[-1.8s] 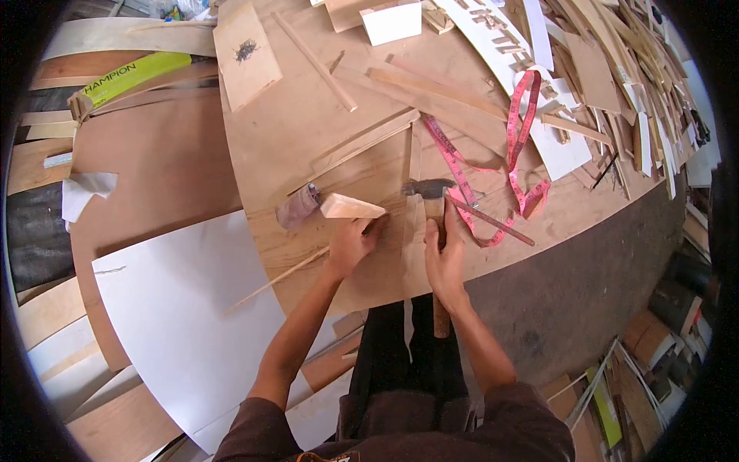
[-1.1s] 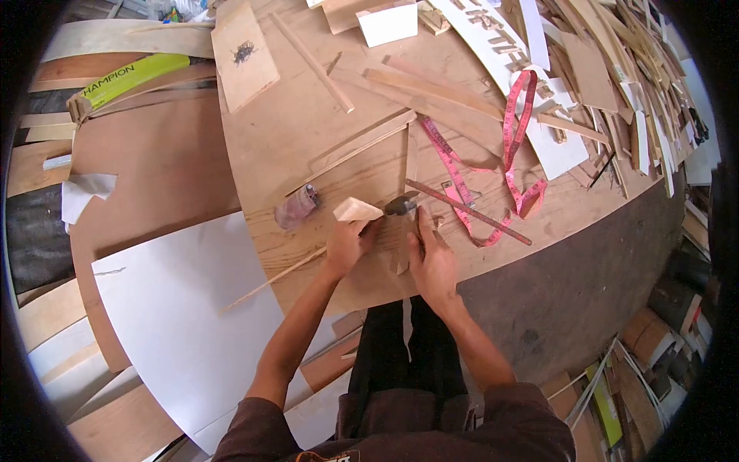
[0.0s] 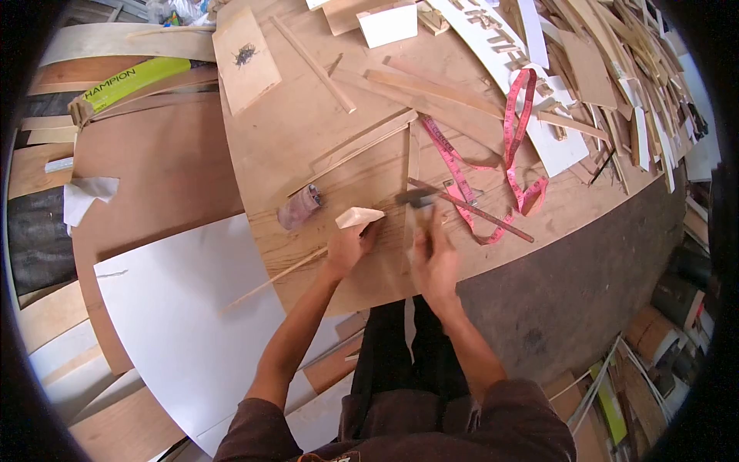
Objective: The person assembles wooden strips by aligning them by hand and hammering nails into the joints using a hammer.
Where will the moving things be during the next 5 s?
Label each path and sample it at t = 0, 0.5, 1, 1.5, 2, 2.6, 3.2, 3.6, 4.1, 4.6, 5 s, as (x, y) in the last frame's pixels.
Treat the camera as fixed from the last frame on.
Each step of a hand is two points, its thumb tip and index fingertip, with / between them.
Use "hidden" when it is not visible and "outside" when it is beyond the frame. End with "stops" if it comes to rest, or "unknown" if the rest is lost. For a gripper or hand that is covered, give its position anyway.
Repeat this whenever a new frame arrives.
claw hammer with wooden handle: (424, 222) (430, 220) (420, 225) (411, 226) (410, 230) (440, 196) (443, 195) (439, 231) stops
two wooden strips joined in an L shape: (359, 217) (358, 224) (355, 223) (356, 227) (349, 236) (355, 231) (309, 158) (287, 146) (137, 172) hidden hidden
left hand: (376, 226)/(378, 216) (376, 226)/(378, 217) (372, 226)/(376, 216) (375, 226)/(376, 217) (372, 230)/(375, 220) (371, 228)/(372, 218) (369, 206)/(370, 200) (376, 195)/(379, 188) (361, 270)/(378, 227) unknown
right hand: (420, 235)/(438, 205) (418, 231)/(434, 205) (417, 232)/(430, 209) (408, 236)/(421, 212) (415, 237)/(429, 215) (433, 208)/(447, 177) (440, 200)/(442, 169) (385, 204)/(386, 191) (392, 258)/(389, 232) unknown

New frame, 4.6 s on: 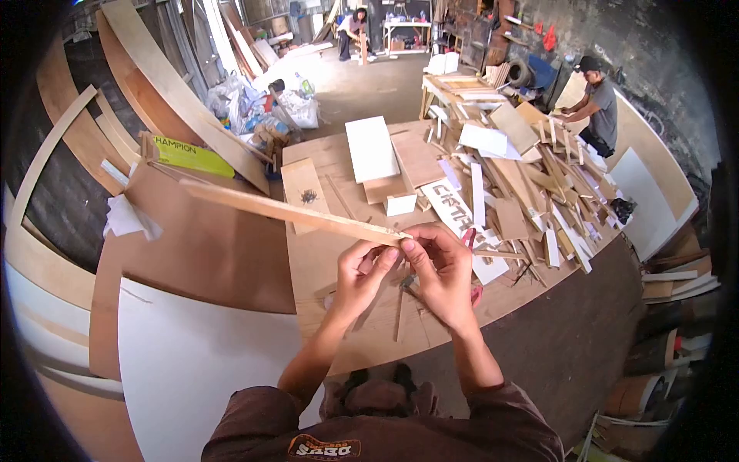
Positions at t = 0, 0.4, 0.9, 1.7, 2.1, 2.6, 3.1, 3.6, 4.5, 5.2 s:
claw hammer with wooden handle: (413, 291) (413, 291) (413, 291) (413, 291) (413, 291) (413, 291) (413, 291) (413, 291) (447, 277) (464, 221)
two wooden strips joined in an L shape: (312, 218) (277, 230) (245, 228) (255, 224) (241, 233) (263, 240) (286, 243) (342, 212) (342, 231) (319, 233)
left hand: (394, 251)/(398, 236) (363, 256)/(363, 244) (330, 249)/(324, 235) (328, 249)/(338, 233) (315, 263)/(325, 244) (321, 279)/(316, 262) (367, 258)/(374, 241) (412, 213)/(413, 206) (426, 218)/(425, 211) (419, 237)/(418, 227)
right hand: (407, 242)/(406, 235) (373, 248)/(377, 240) (353, 247)/(357, 238) (368, 256)/(373, 234) (352, 265)/(358, 247) (353, 269)/(358, 256) (383, 261)/(384, 243) (437, 248)/(435, 237) (429, 269)/(431, 248) (429, 223)/(432, 214)

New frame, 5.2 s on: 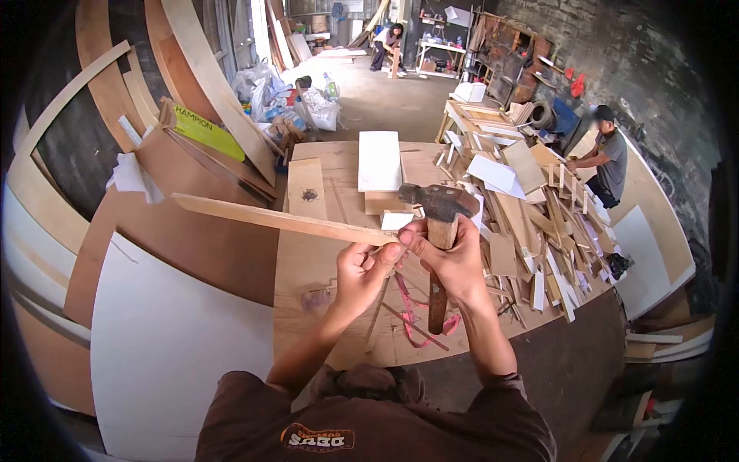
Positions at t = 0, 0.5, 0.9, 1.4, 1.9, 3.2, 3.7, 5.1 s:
claw hammer with wooden handle: (440, 240) (441, 233) (454, 234) (497, 225) (519, 263) (402, 321) (381, 318) (370, 313)
two wooden strips joined in an L shape: (300, 225) (298, 220) (306, 220) (327, 212) (353, 222) (309, 289) (328, 310) (328, 329)
left hand: (395, 249)/(398, 239) (384, 238)/(385, 223) (390, 240)/(391, 230) (413, 256)/(417, 244) (431, 283)/(436, 275) (346, 311)/(347, 307) (346, 316)/(346, 312) (340, 322)/(346, 315)
right hand: (407, 237)/(412, 229) (404, 231)/(409, 218) (432, 226)/(434, 219) (472, 229)/(484, 217) (483, 264)/(506, 252) (391, 316)/(399, 315) (376, 310)/(378, 312) (367, 306)/(369, 307)

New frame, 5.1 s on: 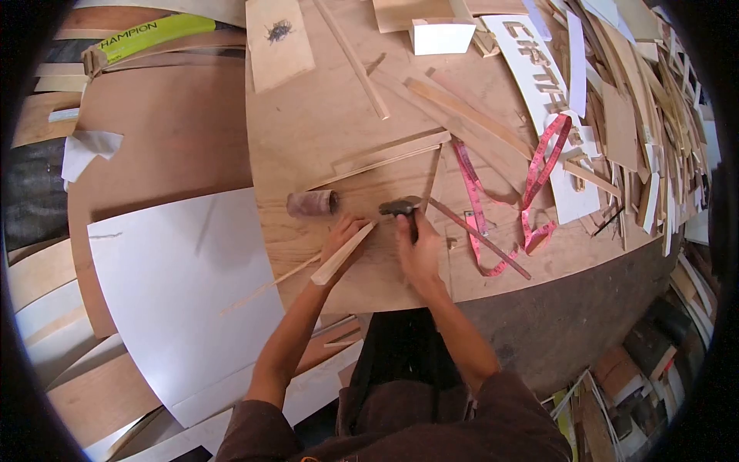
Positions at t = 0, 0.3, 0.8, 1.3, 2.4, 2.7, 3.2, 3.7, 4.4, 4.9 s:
claw hammer with wooden handle: (409, 222) (418, 219) (408, 224) (402, 229) (397, 231) (402, 226) (395, 231) (393, 234) (389, 235) (387, 237)
right hand: (402, 216)/(406, 212) (411, 214)/(418, 211) (402, 219)/(409, 215) (396, 224)/(402, 220) (390, 227)/(400, 219) (391, 225)/(398, 221) (388, 230)/(398, 222) (385, 233)/(397, 224) (389, 236)/(399, 229) (386, 239)/(399, 232)

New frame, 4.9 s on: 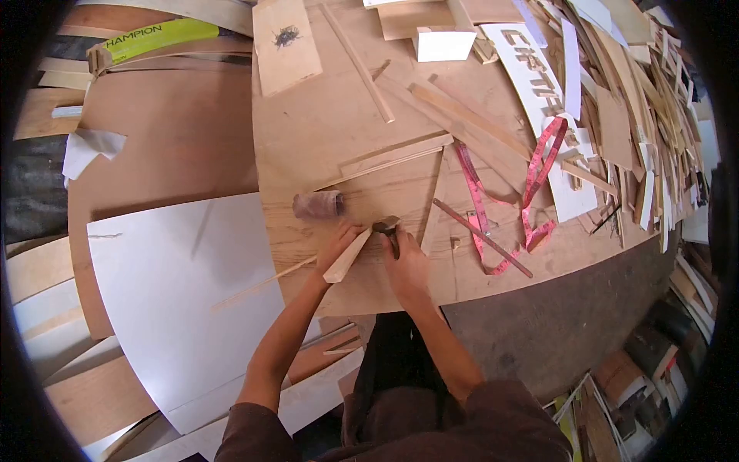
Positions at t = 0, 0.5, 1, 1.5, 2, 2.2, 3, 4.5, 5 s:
claw hammer with wooden handle: (393, 237) (392, 236) (448, 249) hidden hidden hidden hidden hidden hidden
two wooden strips joined in an L shape: (348, 255) (346, 256) (310, 222) hidden hidden hidden hidden hidden hidden
right hand: (391, 238)/(403, 231) (390, 238)/(400, 230) (438, 247)/(449, 237) unknown

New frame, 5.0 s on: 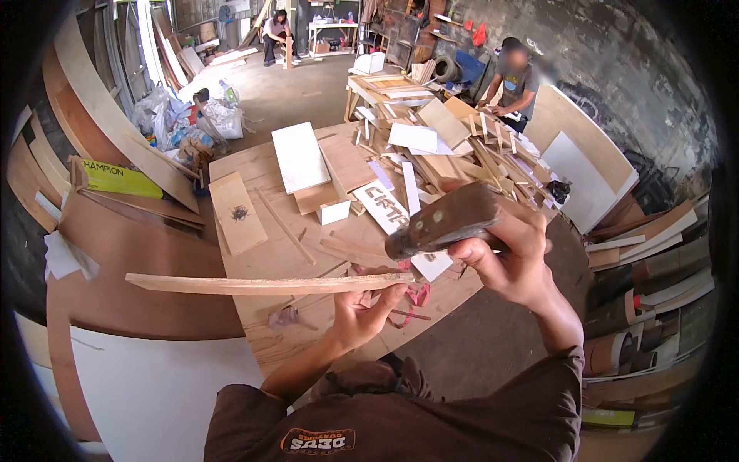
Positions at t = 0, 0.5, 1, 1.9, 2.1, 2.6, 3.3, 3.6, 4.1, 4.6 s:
claw hammer with wooden handle: (476, 229) (462, 232) (402, 254) (363, 258) (364, 259) (381, 255) (398, 268) (386, 284) (376, 306) (352, 306)
two wooden strips joined in an L shape: (289, 286) (285, 283) (268, 287) (230, 283) (226, 288) (242, 271) (237, 260) (272, 295) (305, 317) (316, 332)
left hand: (400, 292)/(403, 276) (390, 286)/(394, 267) (359, 265)/(361, 245) (302, 268)/(293, 253) (308, 270)/(297, 254) (328, 250)/(320, 234) (337, 262)/(335, 257) (325, 299)/(323, 297) (327, 318)/(325, 315) (327, 315)/(330, 309)
right hand: (435, 267)/(434, 217) (435, 246)/(437, 219) (365, 262)/(382, 220) (329, 259)/(343, 243) (329, 260)/(343, 242) (349, 244)/(361, 232) (373, 258)/(383, 250) (375, 284)/(384, 281) (368, 305)/(375, 302) (346, 306)/(351, 298)

